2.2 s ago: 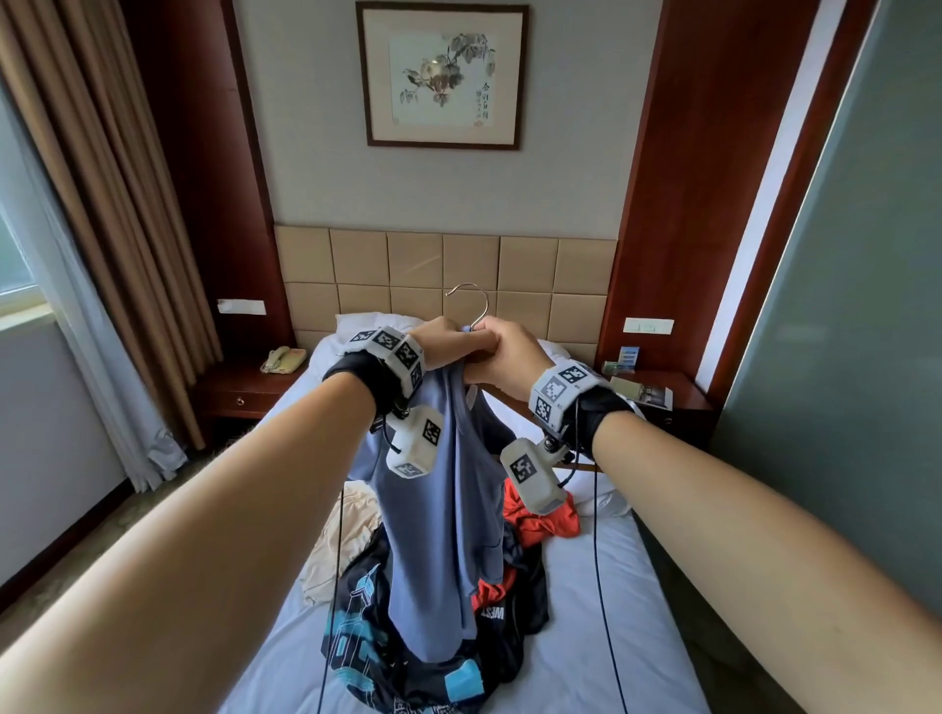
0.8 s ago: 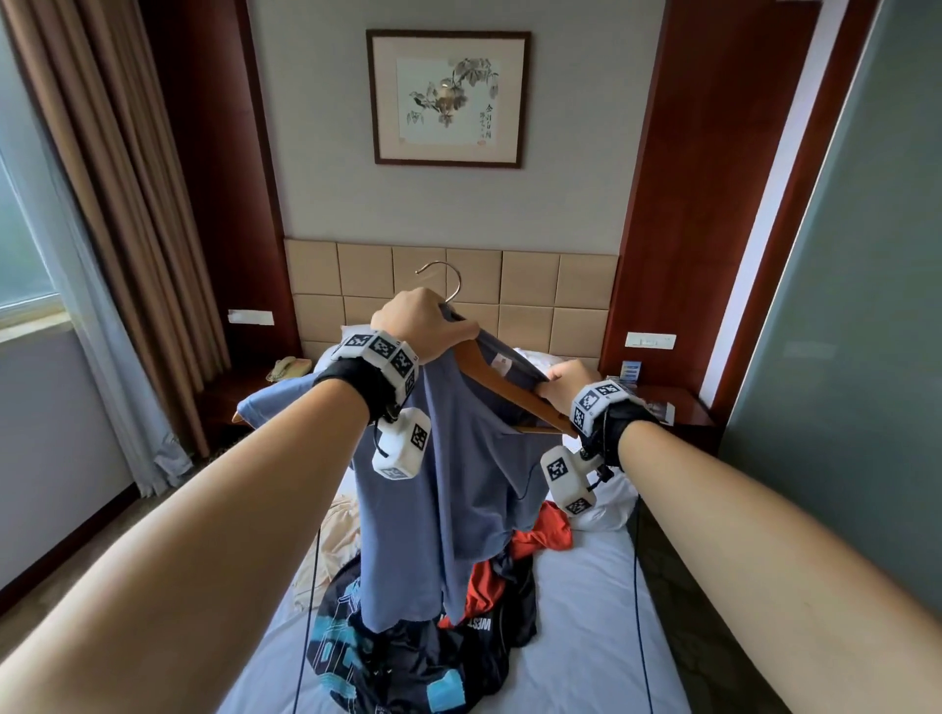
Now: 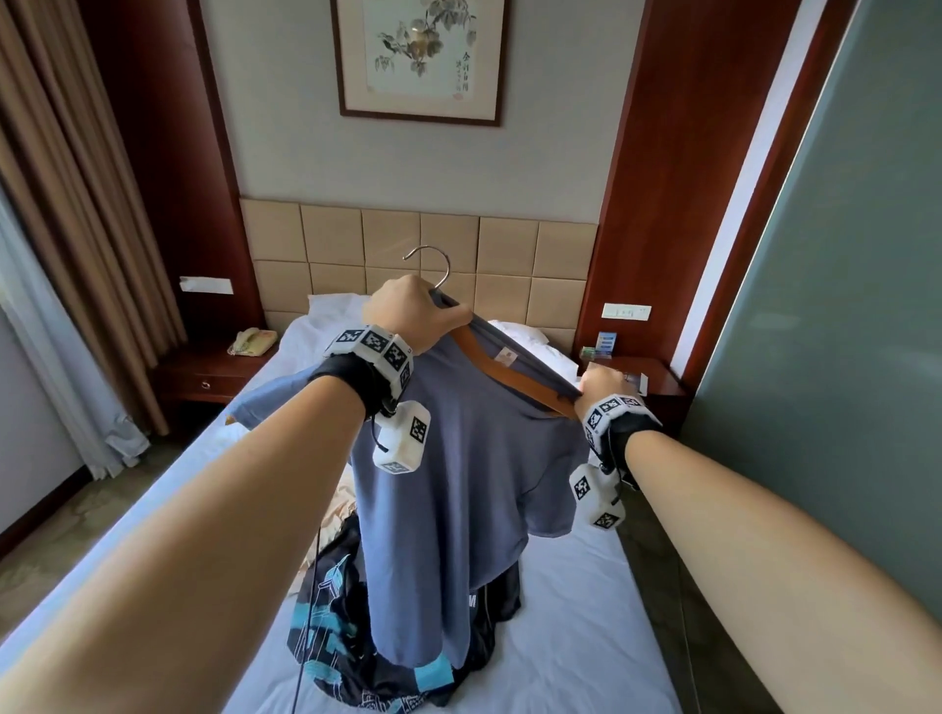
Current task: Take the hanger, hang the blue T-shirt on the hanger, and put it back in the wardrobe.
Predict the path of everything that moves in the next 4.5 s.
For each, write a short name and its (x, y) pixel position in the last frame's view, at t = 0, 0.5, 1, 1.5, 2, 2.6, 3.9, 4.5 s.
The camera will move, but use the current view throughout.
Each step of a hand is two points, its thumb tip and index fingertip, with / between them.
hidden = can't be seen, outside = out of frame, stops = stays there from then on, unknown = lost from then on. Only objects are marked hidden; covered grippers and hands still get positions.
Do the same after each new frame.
blue T-shirt: (442, 478) (402, 421) (398, 434) (384, 473) (356, 471) (381, 515) (430, 553) (411, 561)
wooden hanger: (456, 331) (409, 306) (392, 315) (393, 336) (393, 335) (426, 390) (470, 408) (400, 446)
left hand: (465, 307)/(445, 321) (420, 286)/(390, 301) (411, 289)/(364, 305) (401, 310)/(367, 336) (343, 331)/(345, 374) (310, 413)/(313, 424) (292, 488)/(295, 494) (370, 430)/(368, 455)
right hand: (577, 401)/(585, 395) (529, 369)/(534, 368) (462, 325)/(460, 345) (412, 359)/(426, 358) (413, 360)/(428, 363) (443, 416)/(456, 422) (487, 434)/(501, 435) (425, 472)/(437, 462)

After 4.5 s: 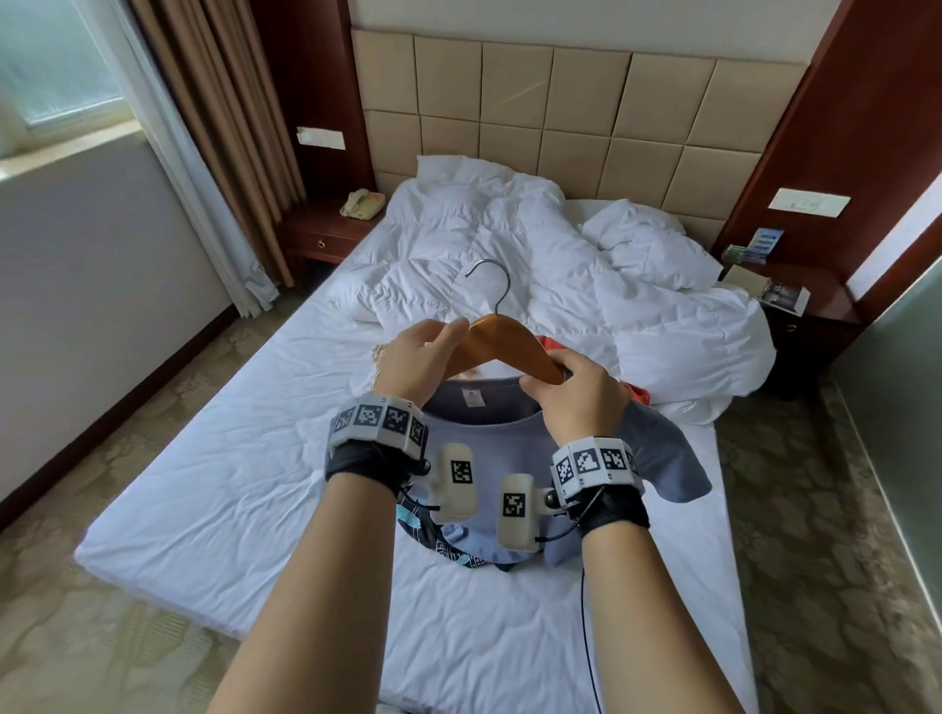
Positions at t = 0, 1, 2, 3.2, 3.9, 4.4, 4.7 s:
blue T-shirt: (493, 464) (492, 450) (495, 449) (516, 435) outside hidden hidden
wooden hanger: (496, 337) (441, 301) (466, 291) (621, 260) hidden hidden hidden
left hand: (463, 314)/(459, 342) (440, 289)/(423, 315) (463, 276)/(444, 300) (601, 269)/(562, 272) unknown
right hand: (522, 372)/(537, 362) (614, 356)/(600, 368) (608, 345)/(589, 373) (634, 336)/(651, 362) unknown

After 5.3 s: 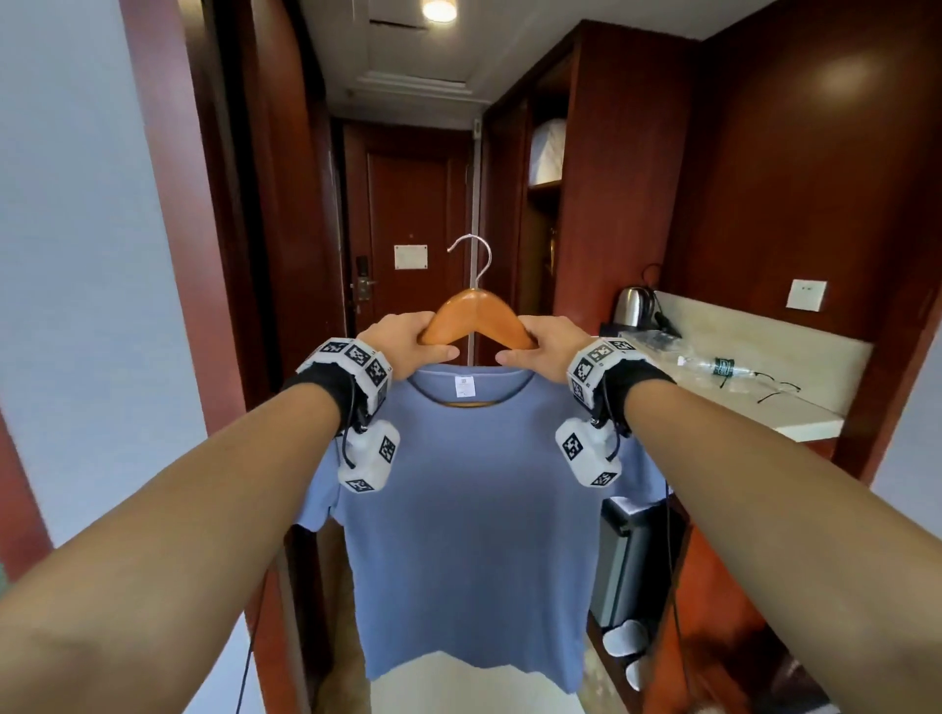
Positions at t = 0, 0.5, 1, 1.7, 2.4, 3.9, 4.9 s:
blue T-shirt: (474, 523) (483, 401) (454, 349) (465, 312) (472, 301) (553, 306) (577, 309)
wooden hanger: (474, 312) (481, 261) (456, 253) (468, 242) (484, 245) (570, 263) (599, 267)
left hand: (457, 351)/(440, 347) (469, 287)/(457, 286) (449, 272)/(440, 272) (463, 255)/(456, 256) (478, 256)/(469, 255) (554, 258)/(557, 258) (587, 256)/(589, 261)
right hand: (497, 358)/(514, 352) (496, 289)/(502, 286) (473, 275)/(474, 272) (480, 258)/(482, 256) (493, 259)/(495, 256) (573, 270)/(575, 272) (599, 274)/(603, 274)

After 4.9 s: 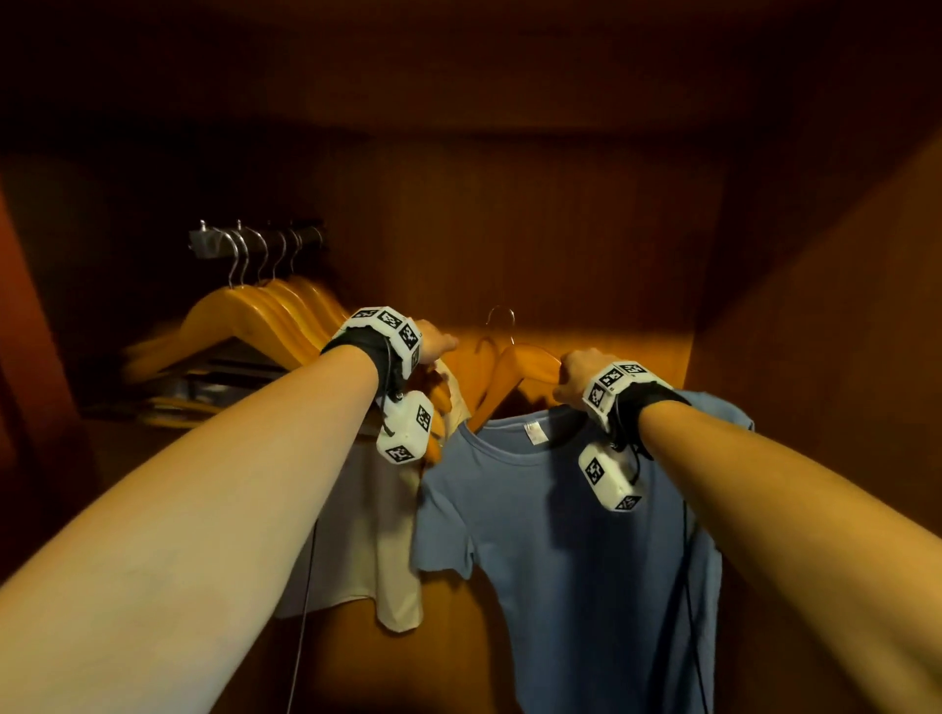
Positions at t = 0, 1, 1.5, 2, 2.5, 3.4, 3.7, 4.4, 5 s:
blue T-shirt: (589, 567) (496, 488) (466, 477) (440, 462) (425, 457) (369, 493) (339, 497) (323, 529) (323, 529)
wooden hanger: (518, 365) (443, 331) (398, 295) (359, 260) (332, 258) (336, 299) (342, 308) hidden hidden
wooden hanger: hidden hidden hidden hidden hidden hidden hidden (326, 296) (337, 279)
bunch of wooden hangers: (265, 321) (252, 316) (358, 393) (342, 381) (335, 385) (340, 380) (338, 380) stops
left hand: (454, 336)/(429, 346) (409, 334)/(385, 339) (375, 298)/(358, 303) (314, 230)/(293, 213) (303, 259)/(275, 248) (306, 266)/(271, 254) (307, 264)/(273, 254) (302, 262)/(277, 254) (311, 260)/(284, 261)
right hand: (553, 393)/(566, 388) (470, 364)/(476, 358) (417, 331)/(422, 319) (374, 288)/(388, 285) (340, 280)/(357, 275) (358, 325)/(370, 312) (364, 334)/(372, 330) (323, 302)/(347, 299) (344, 281)/(371, 283)

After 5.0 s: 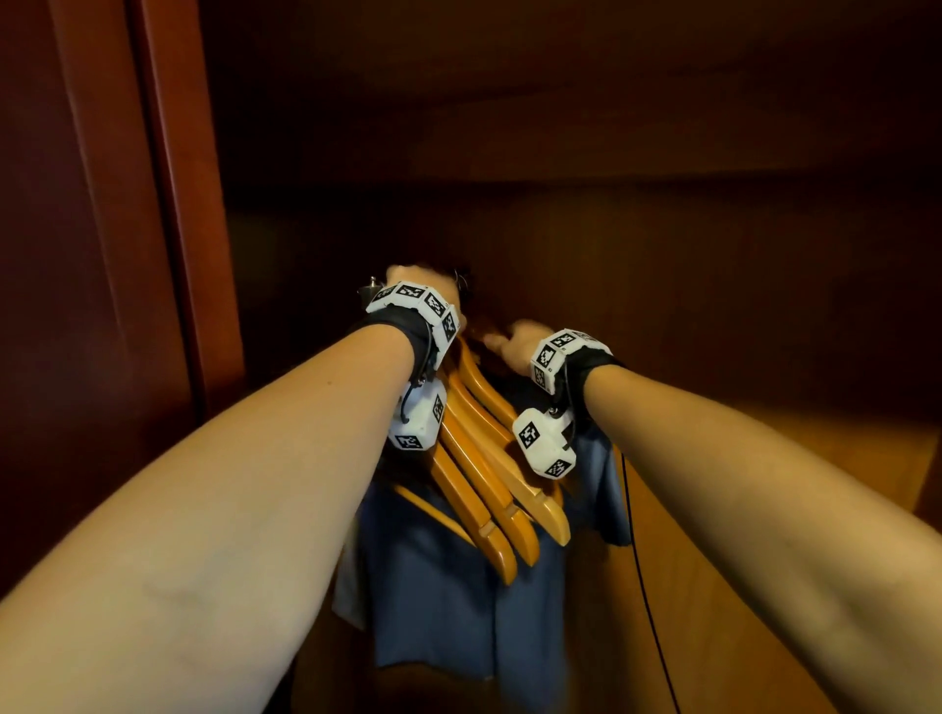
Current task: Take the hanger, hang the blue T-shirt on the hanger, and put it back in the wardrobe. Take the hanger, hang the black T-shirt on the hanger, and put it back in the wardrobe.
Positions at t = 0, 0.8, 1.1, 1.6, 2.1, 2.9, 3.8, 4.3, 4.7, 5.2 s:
wooden hanger: (478, 330) (570, 296) (673, 313) outside hidden hidden hidden hidden hidden hidden
bunch of wooden hangers: (468, 442) (397, 383) (397, 383) (397, 383) (397, 383) hidden hidden hidden hidden hidden
left hand: (457, 312)/(433, 312) (564, 304)/(533, 290) (672, 280)/(647, 307) outside/(895, 474) unknown
right hand: (486, 333)/(510, 335) (605, 320)/(627, 347) (723, 355)/(755, 390) outside unknown

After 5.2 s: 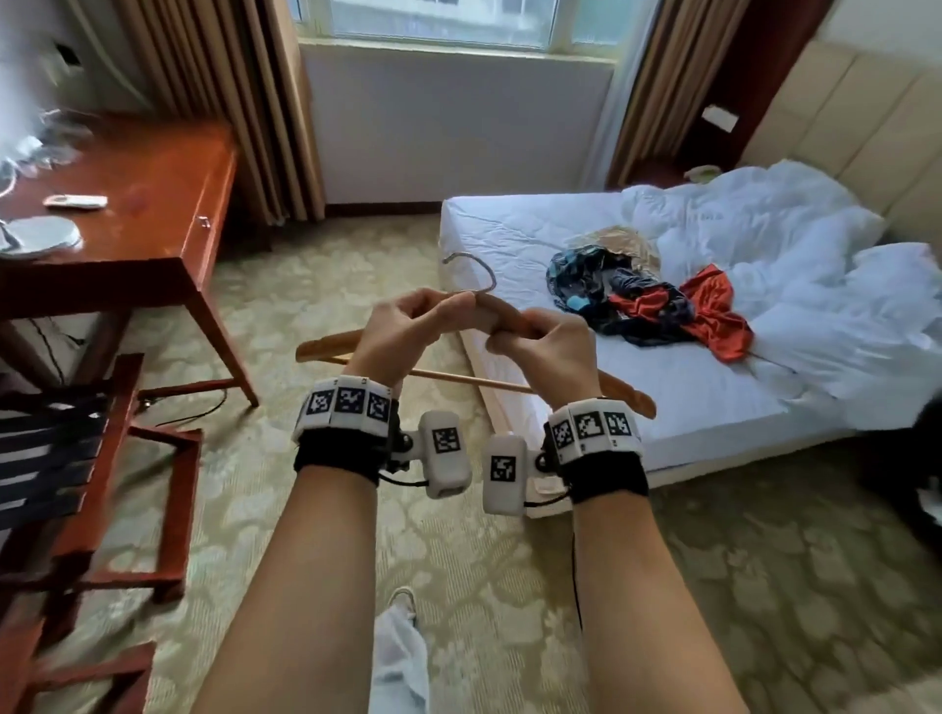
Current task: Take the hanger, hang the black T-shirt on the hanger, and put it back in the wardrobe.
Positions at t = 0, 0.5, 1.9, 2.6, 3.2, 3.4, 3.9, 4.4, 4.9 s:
wooden hanger: (487, 311) (527, 180) (636, 189) (612, 262) (604, 272) (607, 267) (623, 233) (665, 162) (692, 104)
black T-shirt with turquoise print: (596, 291) (596, 291) (596, 291) (596, 291) (582, 283) (588, 272) (604, 238) (617, 210) (625, 180)
left hand: (473, 288)/(464, 303) (525, 166)/(516, 179) (625, 180)/(622, 188) (570, 269)/(560, 280) (575, 274)/(568, 284) (584, 262)/(577, 271) (614, 213)/(614, 224) (652, 150)/(653, 167) (680, 87)/(682, 102)
right hand: (483, 335)/(492, 324) (524, 195)/(528, 183) (635, 194)/(637, 194) (604, 268)/(609, 265) (592, 271)/(595, 279) (596, 270)/(600, 270) (605, 236)/(612, 239) (642, 174)/(649, 173) (658, 118)/(670, 123)

